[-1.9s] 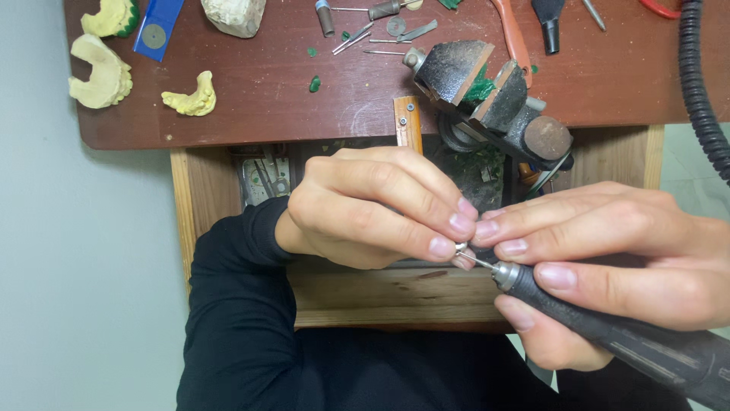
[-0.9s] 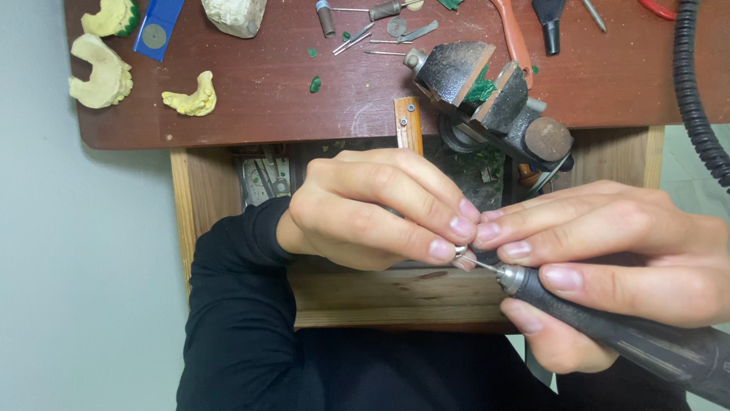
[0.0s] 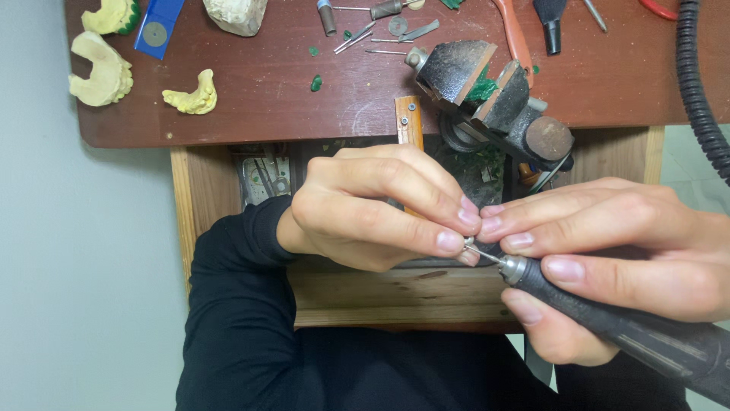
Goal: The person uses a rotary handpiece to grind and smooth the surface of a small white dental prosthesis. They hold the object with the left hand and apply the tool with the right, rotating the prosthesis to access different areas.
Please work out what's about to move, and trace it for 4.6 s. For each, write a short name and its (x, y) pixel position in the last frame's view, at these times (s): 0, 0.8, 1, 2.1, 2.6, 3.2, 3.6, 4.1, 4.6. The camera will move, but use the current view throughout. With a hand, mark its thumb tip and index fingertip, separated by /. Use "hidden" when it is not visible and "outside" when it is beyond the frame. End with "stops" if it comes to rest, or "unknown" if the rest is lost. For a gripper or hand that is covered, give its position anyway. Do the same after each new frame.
black rotary handpiece: (618, 324) (618, 321) (619, 320) (620, 317) (621, 320) (623, 329) (615, 332) (608, 336) (609, 336)
left hand: (457, 247)/(458, 242) (471, 252)/(462, 242) (471, 249)/(464, 240) (473, 246)/(464, 236) (477, 250)/(465, 235) (473, 258)/(461, 236) (470, 255)/(459, 242) (453, 240)/(458, 245) (451, 242)/(456, 243)
right hand: (519, 293)/(552, 264) (517, 289)/(551, 259) (524, 288)/(553, 259) (524, 282)/(555, 259) (522, 282)/(554, 261) (532, 292)/(561, 268) (519, 301)/(549, 269) (512, 306)/(546, 272) (508, 303)/(549, 273)

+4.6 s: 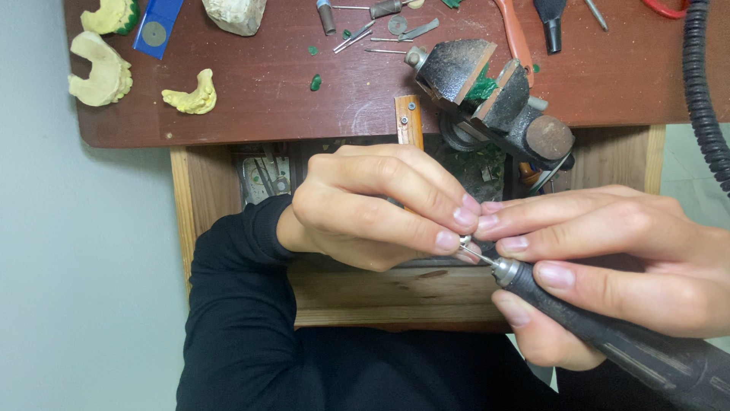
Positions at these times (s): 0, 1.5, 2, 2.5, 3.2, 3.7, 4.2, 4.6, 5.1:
left hand: (451, 240)/(456, 242) (451, 236)/(456, 241) (458, 247)/(459, 238) (469, 256)/(459, 237) (465, 260)/(454, 237) (467, 263)/(456, 235) (462, 258)/(456, 237) (459, 249)/(456, 235) (461, 246)/(455, 241)
right hand: (509, 302)/(550, 271) (508, 302)/(542, 272) (516, 300)/(552, 274) (512, 300)/(551, 267) (522, 310)/(530, 253) (511, 307)/(544, 277) (516, 309)/(546, 279) (517, 304)/(545, 268) (511, 304)/(543, 263)

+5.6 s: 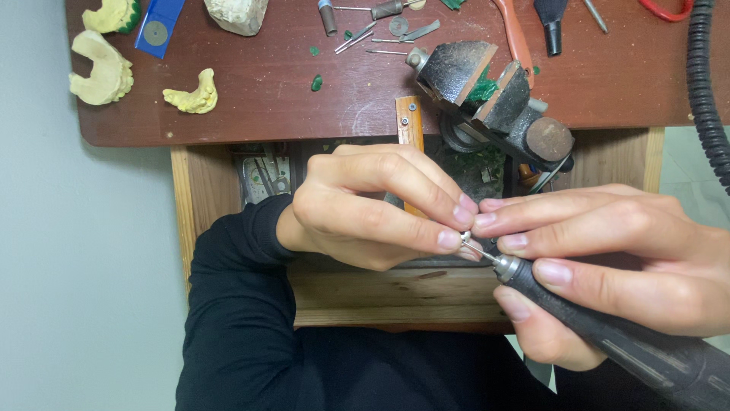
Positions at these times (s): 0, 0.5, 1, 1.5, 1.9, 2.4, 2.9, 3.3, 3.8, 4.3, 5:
black rotary handpiece: (609, 333) (618, 328) (612, 326) (631, 324) (625, 308) (626, 298) (624, 289) (624, 290) (625, 289) (629, 285) (631, 279)
left hand: (460, 247)/(457, 241) (456, 244)/(454, 245) (454, 248)/(455, 249) (475, 258)/(450, 234) (470, 274)/(452, 228) (467, 285)/(454, 232) (472, 280)/(456, 234) (471, 276)/(456, 236) (473, 274)/(454, 240) stops
right hand: (510, 302)/(544, 270) (525, 295)/(554, 269) (510, 295)/(544, 268) (539, 286)/(576, 271) (527, 278)/(552, 262) (529, 272)/(551, 256) (531, 266)/(553, 249) (529, 269)/(552, 249) (530, 268)/(556, 251) (531, 265)/(561, 248) (536, 266)/(560, 244)

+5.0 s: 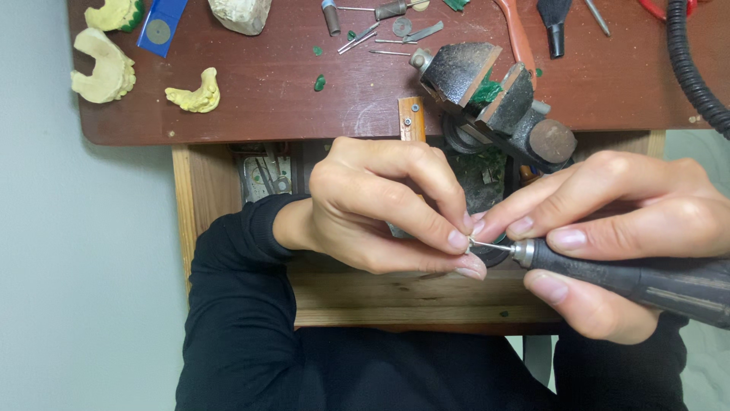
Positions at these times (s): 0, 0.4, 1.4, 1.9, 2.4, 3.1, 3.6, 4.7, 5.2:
black rotary handpiece: (636, 282) (641, 279) (629, 286) (626, 288) (625, 290) (620, 299) (618, 299) stops
left hand: (480, 273)/(465, 246) (478, 277)/(474, 224) (466, 285)/(463, 228) (468, 285)/(465, 227) (469, 284)/(464, 224) (474, 286)/(464, 229) (475, 284)/(464, 228) (477, 274)/(461, 222) (478, 273)/(462, 221)
right hand: (541, 267)/(566, 246) (549, 265)/(574, 244) (534, 261)/(557, 246) (531, 259)/(558, 247) (530, 267)/(550, 245) (528, 266)/(550, 251) (532, 272)/(548, 251) (516, 266)/(542, 247) (520, 265)/(543, 245)

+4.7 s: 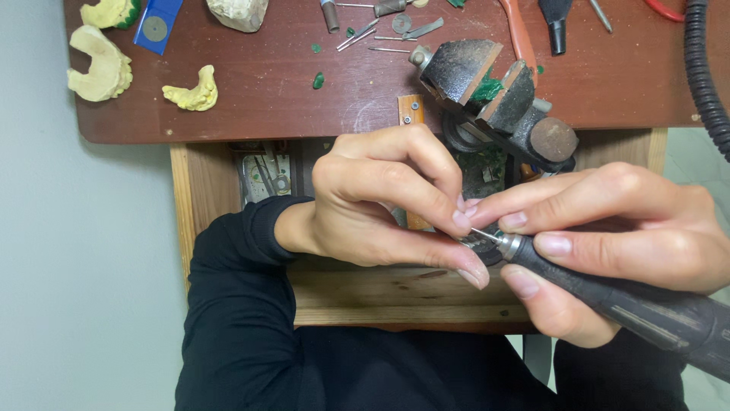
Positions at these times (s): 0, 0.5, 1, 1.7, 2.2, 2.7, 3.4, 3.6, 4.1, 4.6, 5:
black rotary handpiece: (615, 301) (616, 299) (615, 299) (615, 299) (635, 282) (627, 302) (628, 318) (626, 315) (611, 310) stops
small silvery-white dental prosthesis: (471, 241) (469, 240) (469, 239) (470, 238) (465, 241) (458, 237) (455, 255) (449, 251) stops
left hand: (476, 275)/(461, 223) (478, 275)/(462, 223) (477, 272)/(462, 220) (478, 273)/(463, 221) (466, 283)/(452, 216) (471, 277)/(458, 216) (434, 294)/(451, 222) (424, 285)/(444, 205) (419, 292)/(443, 219) (426, 291)/(443, 223) (425, 288)/(446, 224)
right hand: (516, 267)/(543, 248) (521, 266)/(544, 247) (520, 265)/(541, 245) (517, 266)/(540, 245) (543, 268)/(573, 249) (534, 271)/(561, 250) (536, 287)/(569, 268) (530, 281)/(558, 264) (511, 282)/(547, 257) stops

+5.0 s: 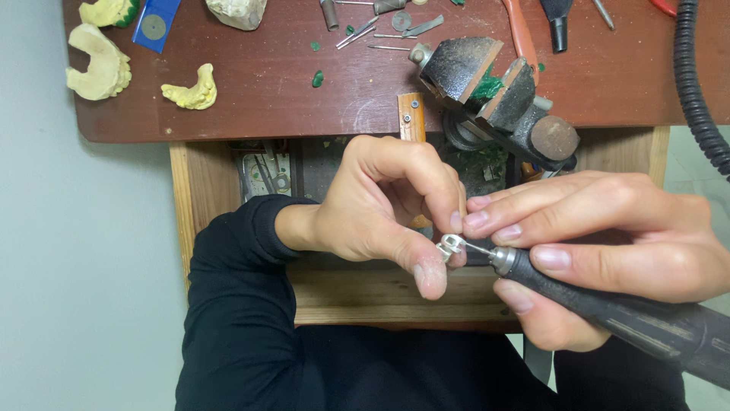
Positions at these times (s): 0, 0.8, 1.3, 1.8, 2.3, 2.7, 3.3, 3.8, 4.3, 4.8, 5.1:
black rotary handpiece: (610, 312) (610, 315) (610, 314) (609, 309) (609, 315) (624, 300) (612, 302) (609, 303) (607, 305) (598, 298) (600, 301)
left hand: (424, 289)/(445, 225) (427, 288)/(444, 224) (428, 289)/(442, 222) (430, 287)/(440, 219) (427, 292)/(441, 224) (430, 287)/(443, 222) (429, 292)/(442, 224) (432, 286)/(442, 220) (437, 266)/(442, 204) (440, 262)/(440, 198) (441, 262)/(441, 198)
right hand: (510, 280)/(542, 258) (509, 282)/(545, 258) (508, 281)/(546, 262) (510, 275)/(546, 257) (508, 285)/(543, 262) (523, 276)/(554, 254) (510, 278)/(542, 253) (511, 271)/(542, 253) (509, 269)/(546, 244) (492, 258)/(539, 237) (495, 258)/(539, 241)

